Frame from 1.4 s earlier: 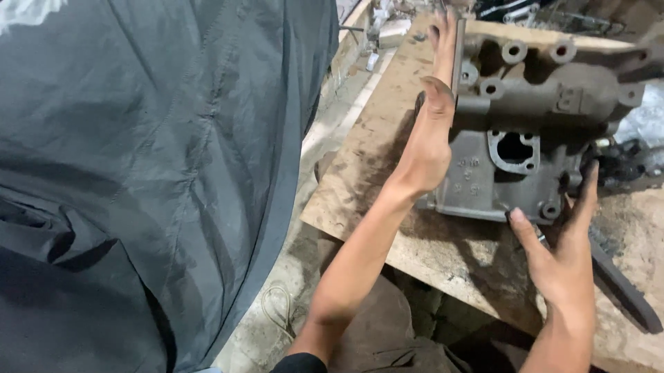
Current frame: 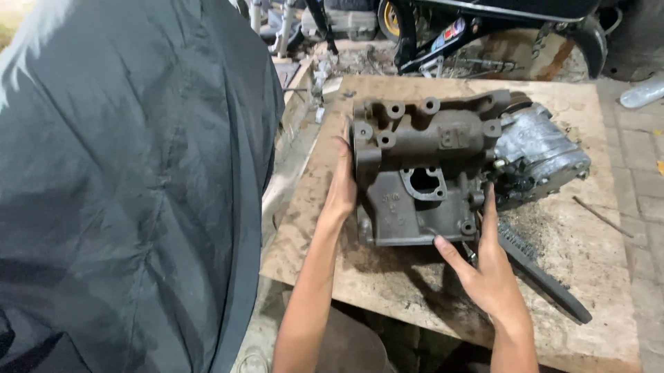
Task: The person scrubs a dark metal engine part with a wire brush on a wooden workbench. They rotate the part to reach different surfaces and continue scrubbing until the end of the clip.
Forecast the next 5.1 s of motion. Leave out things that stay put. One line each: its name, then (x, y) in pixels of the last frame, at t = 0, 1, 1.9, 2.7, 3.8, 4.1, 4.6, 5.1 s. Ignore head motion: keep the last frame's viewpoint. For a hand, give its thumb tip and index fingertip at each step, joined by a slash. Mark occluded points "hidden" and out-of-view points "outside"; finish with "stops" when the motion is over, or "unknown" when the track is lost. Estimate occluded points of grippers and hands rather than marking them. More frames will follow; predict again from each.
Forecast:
small dark sandpaper piece: hidden hidden hidden (347, 161) (355, 172) (358, 176) (354, 170) (354, 163)
left hand: (335, 143)/(347, 124) (331, 148)/(357, 139) (332, 154)/(351, 146) (332, 162)/(342, 150) (344, 153)/(346, 121) (378, 189)/(349, 153) (350, 184)/(351, 160) (340, 166)/(348, 149)

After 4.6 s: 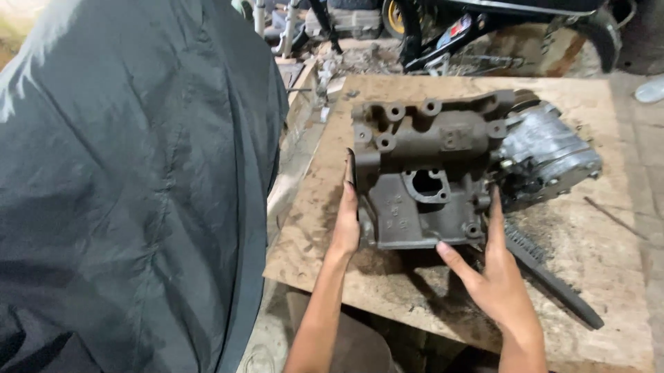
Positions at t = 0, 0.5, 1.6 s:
small dark sandpaper piece: (352, 171) (352, 163) (348, 184)
left hand: (348, 186)/(349, 160) (337, 167)/(347, 149) (344, 200)/(343, 185)

